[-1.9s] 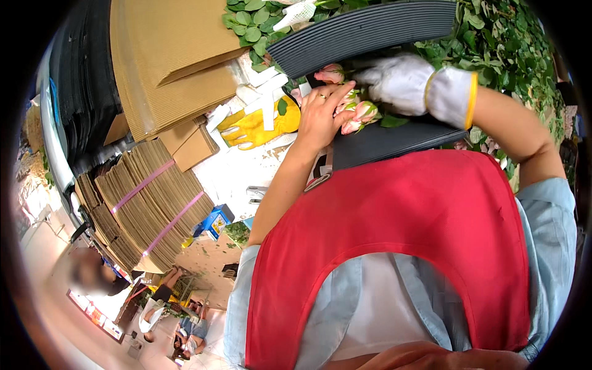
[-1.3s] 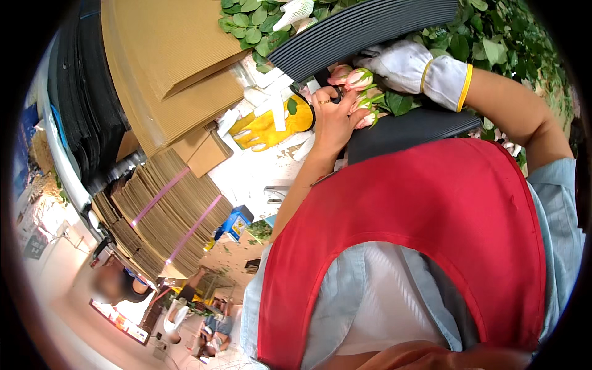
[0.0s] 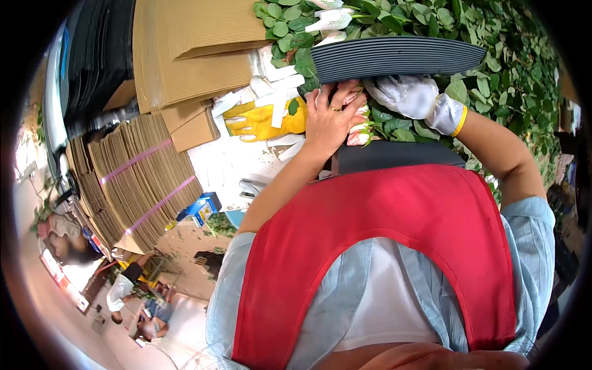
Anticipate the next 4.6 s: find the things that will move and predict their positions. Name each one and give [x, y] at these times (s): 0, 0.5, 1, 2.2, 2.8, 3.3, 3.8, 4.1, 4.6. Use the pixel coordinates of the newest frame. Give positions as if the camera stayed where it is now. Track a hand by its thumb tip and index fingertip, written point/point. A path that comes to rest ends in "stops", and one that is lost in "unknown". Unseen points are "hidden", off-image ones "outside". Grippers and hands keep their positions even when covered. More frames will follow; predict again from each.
black corrugated wrapping sheet: [393, 60] [393, 60] [393, 60] [393, 60] [393, 60] [393, 60] [309, 64] [394, 61] [378, 59]
bunch of pink roses: [368, 120] [369, 112] [364, 105] [361, 106] [371, 119] [371, 119] [371, 119] hidden hidden
left hand: [364, 119]/[363, 98] [323, 128]/[320, 115] [360, 128]/[361, 104] [357, 128]/[355, 102] [316, 126]/[312, 115] [362, 126]/[359, 108] [329, 121]/[335, 107] [347, 111]/[338, 118] [370, 138]/[374, 92]
right hand: [387, 89]/[368, 73] [418, 126]/[408, 115] [380, 136]/[385, 133] [376, 136]/[376, 130] [436, 113]/[429, 104] [198, 56]/[181, 37] [401, 84]/[343, 59] [407, 129]/[385, 113] [376, 77]/[343, 58]

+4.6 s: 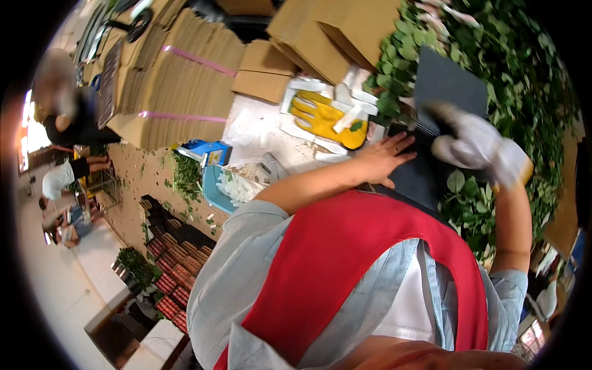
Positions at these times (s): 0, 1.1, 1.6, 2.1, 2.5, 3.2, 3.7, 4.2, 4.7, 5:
black corrugated wrapping sheet: [435, 134] [439, 137] [452, 124] stops
small brown cardboard strip: hidden [431, 169] [442, 167] [443, 151] [433, 165] [435, 161] [427, 163] [441, 156] stops
leafy rose with white bud net: hidden hidden hidden hidden [464, 44] [422, 195] [413, 201] [405, 199] hidden hidden
leafy rose with white bud net: hidden hidden hidden hidden hidden hidden [517, 86] [428, 180] [425, 186] [430, 181]
leafy rose with white bud net: hidden hidden hidden hidden hidden hidden hidden hidden [459, 33] [455, 47]
left hand: [389, 186]/[414, 154] [388, 169]/[404, 156] [387, 178]/[402, 159] [381, 178]/[401, 164] [372, 184]/[378, 180] [379, 188]/[388, 177] [356, 189]/[376, 182] [367, 189]/[383, 184] [380, 178]/[391, 175] [380, 182]/[392, 180]
right hand: [443, 144]/[428, 119] [417, 174]/[413, 179] [416, 174]/[416, 182] [430, 167]/[431, 162] [500, 72]/[499, 73] [511, 169]/[509, 160] [549, 127]/[548, 112] [488, 176]/[486, 166] [504, 59]/[502, 57] [495, 57]/[489, 41]

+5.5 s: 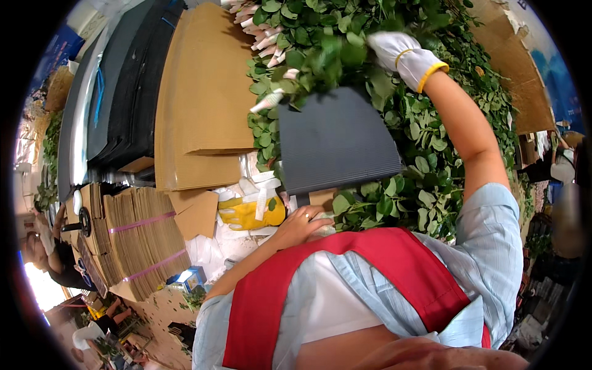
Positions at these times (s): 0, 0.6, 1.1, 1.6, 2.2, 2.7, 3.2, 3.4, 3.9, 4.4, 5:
leafy rose with white bud net: [324, 69] [369, 207] [369, 211] [370, 203] hidden hidden hidden hidden hidden hidden hidden
leafy rose with white bud net: hidden hidden [329, 86] [348, 63] [389, 177] [374, 204] [374, 204] [370, 203] [366, 206] [363, 208] hidden
long leafy rose stem: hidden hidden hidden hidden hidden [335, 63] [560, 123] [545, 245] hidden hidden hidden
leafy rose with white bud net: hidden hidden hidden hidden hidden hidden hidden hidden hidden [331, 77] [363, 197]
left hand: [319, 236]/[329, 223] [319, 239]/[325, 228] [322, 238]/[331, 218] [322, 235]/[328, 213] [318, 236]/[324, 214] [325, 231]/[330, 218] [320, 224]/[325, 214] [320, 220]/[326, 204] [320, 221]/[321, 200] [322, 227]/[322, 204] [326, 215]/[325, 192]
right hand: [379, 47]/[378, 43] [419, 217]/[417, 210] [371, 83]/[368, 80] [390, 59]/[388, 49] [450, 177]/[441, 162] [381, 62]/[372, 52] [554, 159]/[558, 151] [537, 257]/[538, 253] [412, 142]/[408, 128] [369, 62]/[366, 57] [423, 188]/[420, 178]

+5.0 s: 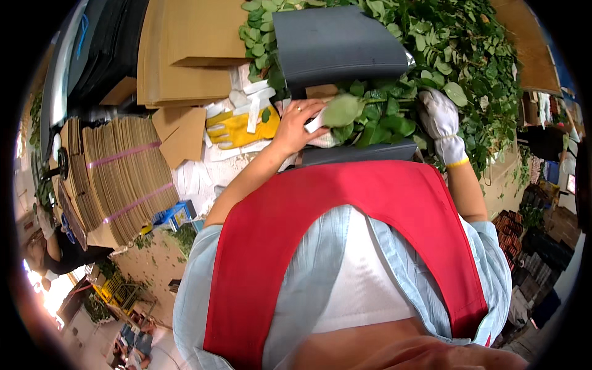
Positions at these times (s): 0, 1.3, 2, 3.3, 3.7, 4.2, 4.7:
leafy rose with white bud net: [365, 109] [355, 128] hidden hidden hidden hidden hidden
leafy rose with white bud net: hidden outside [366, 113] [340, 133] [338, 133] [339, 127] [333, 128]
left hand: [325, 130]/[323, 104] [312, 129]/[312, 120] [318, 121]/[320, 110] [308, 142]/[303, 126] [317, 118]/[317, 94] [323, 123]/[322, 104] [323, 124]/[323, 102]
right hand: [428, 106]/[426, 94] outside [367, 125]/[349, 111] [345, 123]/[323, 110] [348, 124]/[333, 111] [347, 96]/[336, 84] [345, 96]/[334, 83]

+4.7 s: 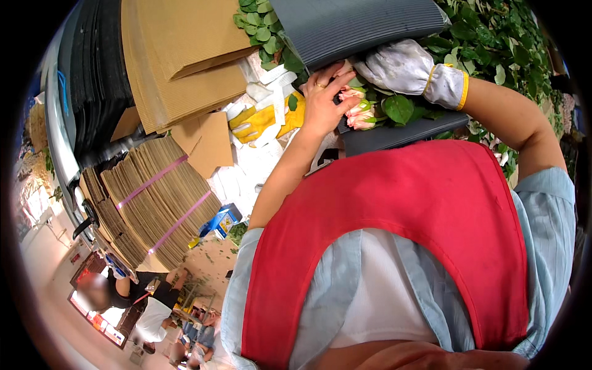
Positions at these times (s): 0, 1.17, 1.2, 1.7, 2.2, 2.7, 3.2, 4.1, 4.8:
black corrugated wrapping sheet: [359, 32] [359, 32] [359, 32] [359, 32] [359, 32] [359, 32] [373, 17] [380, 89] [386, 100]
small brown cardboard strip: hidden hidden hidden hidden hidden hidden [213, 141] [213, 141] [294, 91]
leafy rose with white bud net: [370, 104] [362, 97] [363, 98] [359, 100] [363, 101] [361, 103] [380, 87] hidden hidden
left hand: [357, 99]/[352, 75] [359, 115]/[353, 88] [358, 114]/[353, 88] [355, 111]/[348, 89] [355, 113]/[348, 89] [353, 115]/[350, 91] [318, 105]/[313, 97] [346, 138]/[350, 123] [355, 134]/[359, 120]
right hand: [375, 65]/[360, 53] [405, 96]/[400, 91] [392, 95]/[391, 92] [377, 110]/[378, 104] [389, 120]/[397, 115] [380, 108]/[379, 105] [430, 5]/outside [414, 138]/[392, 109] [317, 125]/[285, 116]

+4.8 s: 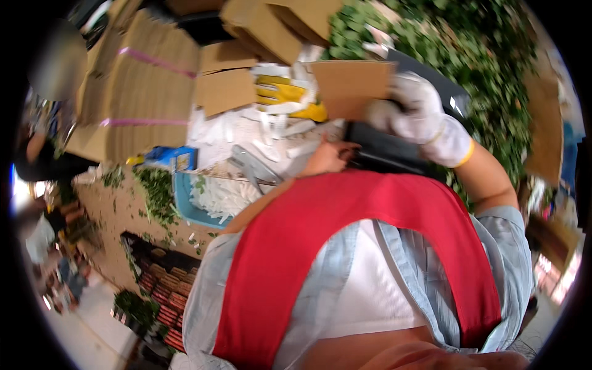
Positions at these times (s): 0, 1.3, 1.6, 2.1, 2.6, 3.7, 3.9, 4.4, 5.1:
black corrugated wrapping sheet: [393, 143] [422, 109] [422, 109] [422, 109] [422, 109] [423, 142] [410, 129] [346, 91] [429, 282]
small brown cardboard strip: [352, 88] [364, 165] [346, 137] [349, 117] [342, 138] [350, 90] [354, 72] hidden hidden
bunch of roses with netted buds: hidden [409, 63] [401, 53] hidden outside [500, 17] [500, 17] [500, 17] hidden
left hand: [348, 155]/[357, 148] [364, 154]/[382, 145] [353, 155]/[372, 139] [360, 164]/[365, 149] [372, 154]/[369, 138] [370, 156]/[361, 137] [360, 130]/[355, 117] [404, 60]/[385, 34] [371, 258]/[377, 257]
right hand: [374, 114]/[361, 91] [457, 92]/[448, 63] [450, 80]/[449, 74] unknown

